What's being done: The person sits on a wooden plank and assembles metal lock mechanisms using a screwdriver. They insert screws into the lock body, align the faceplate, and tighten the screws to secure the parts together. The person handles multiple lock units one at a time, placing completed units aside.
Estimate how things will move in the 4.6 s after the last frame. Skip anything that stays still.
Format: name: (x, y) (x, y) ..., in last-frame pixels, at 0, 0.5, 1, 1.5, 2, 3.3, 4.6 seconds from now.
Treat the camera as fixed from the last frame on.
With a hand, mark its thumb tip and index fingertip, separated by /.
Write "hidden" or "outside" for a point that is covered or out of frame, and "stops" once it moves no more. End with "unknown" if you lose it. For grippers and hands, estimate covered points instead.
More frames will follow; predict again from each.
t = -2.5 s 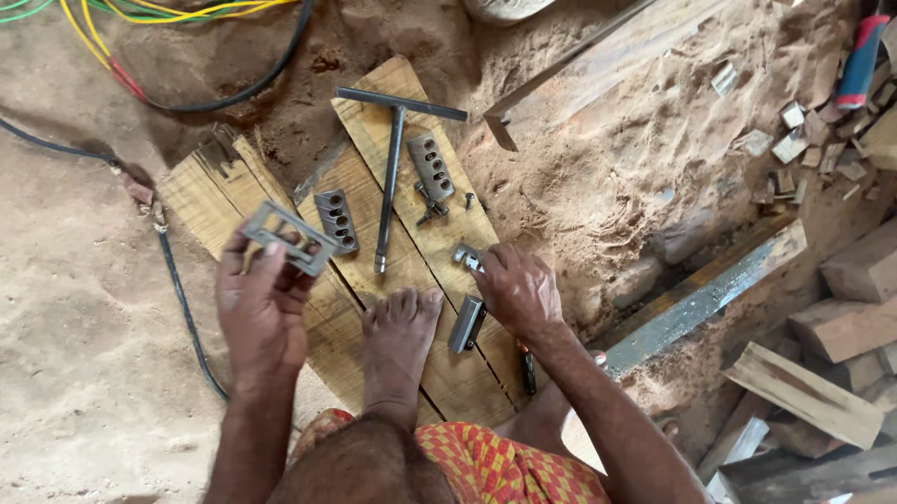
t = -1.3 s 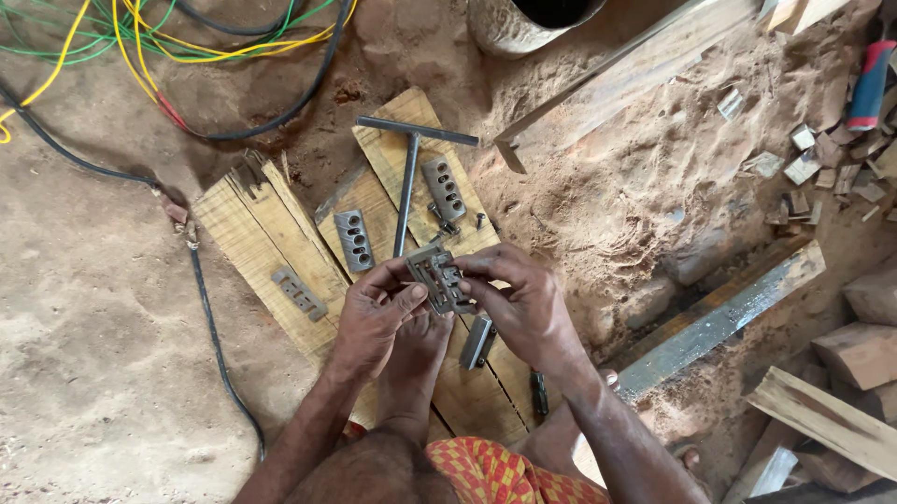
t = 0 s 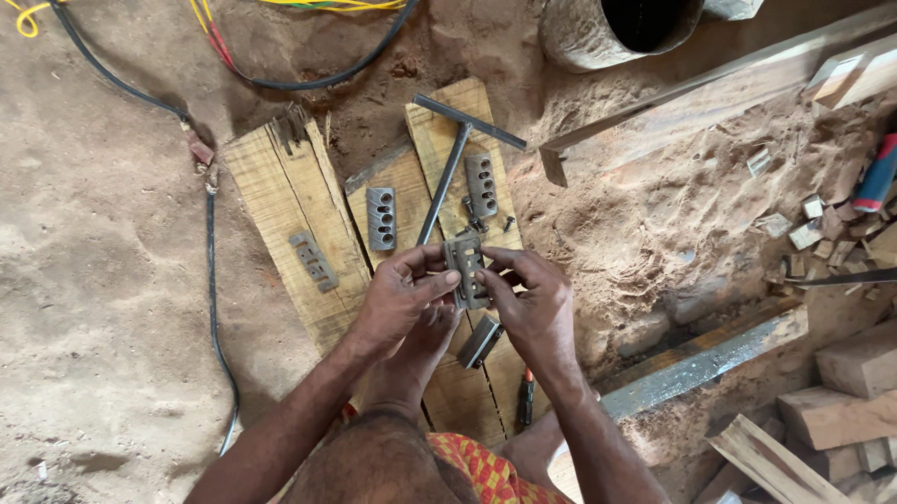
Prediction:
slotted metal base block: (464, 272) (458, 273) (452, 278) (449, 282) (452, 283) (456, 277) (453, 271)
thin slotted metal plate: (474, 272) (468, 274) (462, 278) (458, 284) (461, 284) (465, 280) (463, 275)
left hand: (453, 274)/(457, 254) (447, 269)/(454, 248) (440, 272)/(451, 255) (427, 269)/(444, 257) (429, 268)/(445, 256) (439, 264)/(453, 252) (446, 270)/(453, 244)
right hand: (482, 276)/(484, 252) (466, 321)/(463, 238) (452, 320)/(455, 249) (446, 330)/(457, 247) (452, 332)/(466, 246) (451, 324)/(467, 248) (450, 316)/(462, 238)

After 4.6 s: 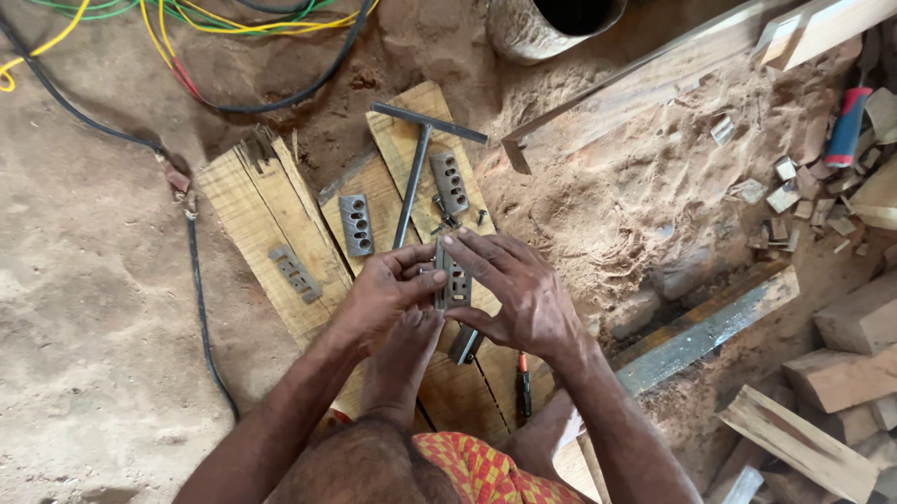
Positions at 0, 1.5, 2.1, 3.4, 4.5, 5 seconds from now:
slotted metal base block: (447, 274) (441, 273) (444, 272) (183, 236) (261, 286) (282, 274)
thin slotted metal plate: (457, 277) (449, 274) (454, 272) (192, 239) (265, 284) (288, 273)
left hand: (440, 274)/(446, 248) (438, 276)/(442, 256) (447, 280)/(450, 266) (188, 251)/(173, 222) (261, 286)/(251, 262) (279, 280)/(271, 251)
right hand: (448, 319)/(449, 239) (451, 320)/(474, 215) (449, 319)/(469, 252) (530, 259)/(557, 247) (358, 257)/(344, 177) (344, 252)/(326, 170)

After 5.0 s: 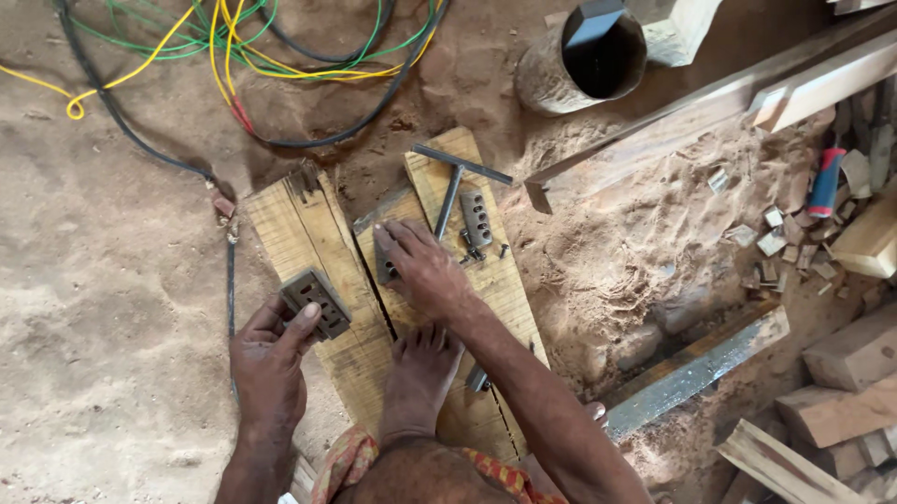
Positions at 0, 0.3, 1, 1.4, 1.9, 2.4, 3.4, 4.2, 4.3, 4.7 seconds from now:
slotted metal base block: (315, 304) (321, 302) (376, 298) (447, 292) (468, 283) (450, 273) (433, 278) (424, 275) stops
thin slotted metal plate: (321, 302) (325, 301) (381, 297) (454, 292) (474, 282) (455, 273) (439, 278) (429, 275) stops
metal plate with four holes: (387, 258) (415, 263) (485, 296) (495, 301) (525, 284) (496, 289) (470, 279) (475, 287) stops
left hand: (313, 309)/(305, 282) (319, 311)/(312, 282) (377, 302)/(374, 280) (446, 293)/(443, 272) (469, 284)/(468, 267) (452, 271)/(447, 253) (441, 273)/(438, 256) (431, 269)/(428, 254) stops
right hand: (371, 284)/(361, 210) (404, 300)/(404, 224) (466, 332)/(485, 264) (483, 346)/(508, 276) (535, 315)/(549, 248) (512, 299)/(503, 261) (479, 296)/(449, 270) (444, 286)/(498, 265) (443, 284)/(496, 262) (443, 300)/(484, 256)

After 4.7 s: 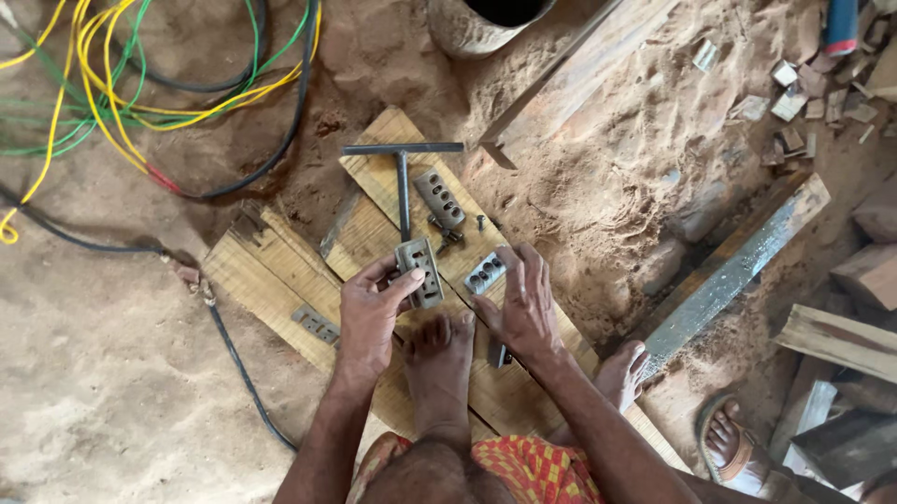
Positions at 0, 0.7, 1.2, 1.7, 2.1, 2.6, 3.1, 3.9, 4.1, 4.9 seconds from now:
slotted metal base block: (418, 273) (426, 274) (435, 274) (450, 273) (449, 272) (435, 276) (429, 281) (407, 303) (411, 304) (416, 293)
thin slotted metal plate: (423, 272) (431, 272) (440, 273) (441, 274) (441, 274) (441, 275) (435, 280) (412, 302) (415, 303) (422, 292)
metal plate with four holes: (485, 273) (483, 267) (477, 280) (463, 276) (462, 275) (489, 276) (494, 289) (503, 283) (501, 280) (521, 276)
left hand: (427, 266)/(419, 243) (429, 264)/(426, 245) (437, 265)/(435, 247) (454, 266)/(453, 245) (452, 266)/(453, 247) (436, 260)/(433, 242) (424, 273)/(424, 256) (400, 297)/(401, 283) (403, 299)/(401, 286) (412, 282)/(415, 266)
right hand: (458, 291)/(491, 224) (461, 286)/(477, 218) (480, 313)/(478, 258) (480, 308)/(465, 258) (479, 307)/(463, 254) (490, 310)/(485, 234) (489, 308)/(493, 244) (495, 260)/(509, 266) (497, 261)/(505, 269) (518, 252)/(519, 257)

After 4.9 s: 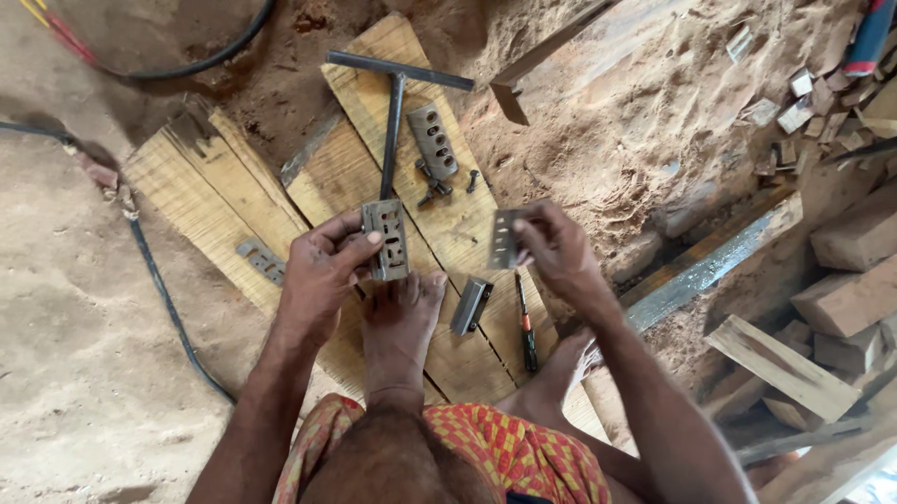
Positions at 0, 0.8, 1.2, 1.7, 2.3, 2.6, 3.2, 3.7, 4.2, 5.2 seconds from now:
slotted metal base block: (385, 239) (378, 254) (384, 266) (400, 261) (416, 251) (421, 251) (432, 238) (442, 238) (437, 231) (426, 227)
thin slotted metal plate: (392, 239) (384, 253) (390, 265) (406, 260) (422, 252) (427, 251) (438, 238) (448, 237) (443, 231) (432, 225)
metal plate with four holes: (506, 239) (497, 256) (496, 254) (477, 272) (484, 270) (494, 265) (476, 262) (497, 250) (493, 249) (479, 256)
left hand: (384, 226)/(389, 208) (376, 240)/(382, 220) (384, 254)/(390, 237) (399, 245)/(407, 230) (417, 237)/(423, 217) (422, 234)/(428, 214) (430, 225)/(437, 212) (442, 226)/(447, 208) (441, 225)/(441, 202) (448, 232)/(435, 201)
right hand: (508, 212)/(507, 218) (496, 244)/(493, 210) (488, 249)/(487, 235) (482, 277)/(473, 274) (463, 298)/(472, 250) (460, 288)/(471, 238) (482, 258)/(460, 255) (458, 237)/(458, 232) (452, 229)/(455, 226) (438, 229)/(445, 225)

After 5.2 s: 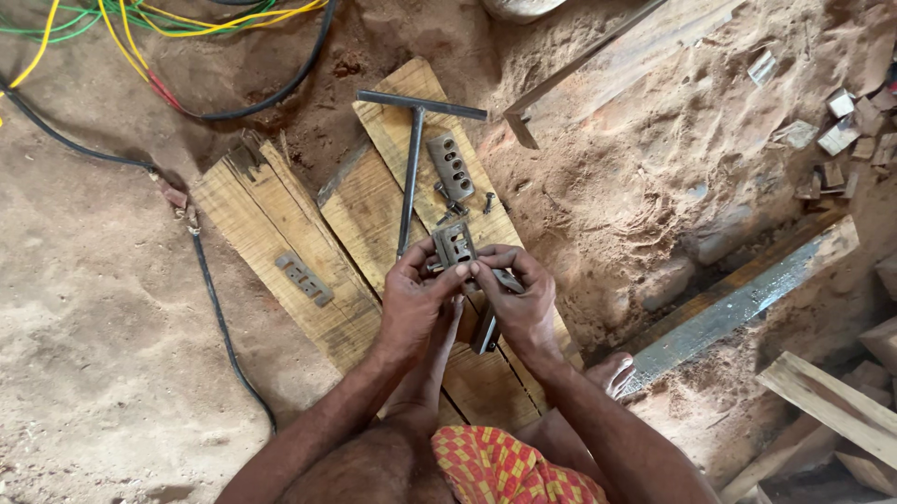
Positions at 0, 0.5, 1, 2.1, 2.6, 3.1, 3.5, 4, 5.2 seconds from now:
slotted metal base block: (454, 251) (446, 256) (455, 257) (461, 264) (476, 264) (474, 262) (464, 263) (417, 242) (504, 241)
thin slotted metal plate: (460, 249) (451, 255) (461, 256) (466, 264) (483, 263) hidden hidden hidden hidden
metal plate with four holes: (506, 280) (521, 248) (531, 265) (534, 293) (523, 275) (490, 273) (481, 268) (455, 266) (523, 250)
left hand: (474, 255)/(464, 226) (457, 251)/(450, 224) (465, 258)/(457, 228) (471, 261)/(466, 230) (482, 261)/(481, 234) (480, 264)/(485, 244) (459, 267)/(463, 240) (450, 231)/(451, 212) (511, 234)/(523, 218)
right hand: (465, 253)/(473, 249) (549, 241)/(517, 219) (573, 272)/(524, 251) (545, 323)/(529, 264) (524, 333)/(535, 245) (484, 321)/(497, 251) (487, 313)/(483, 254) (454, 297)/(446, 256) (505, 294)/(521, 219)

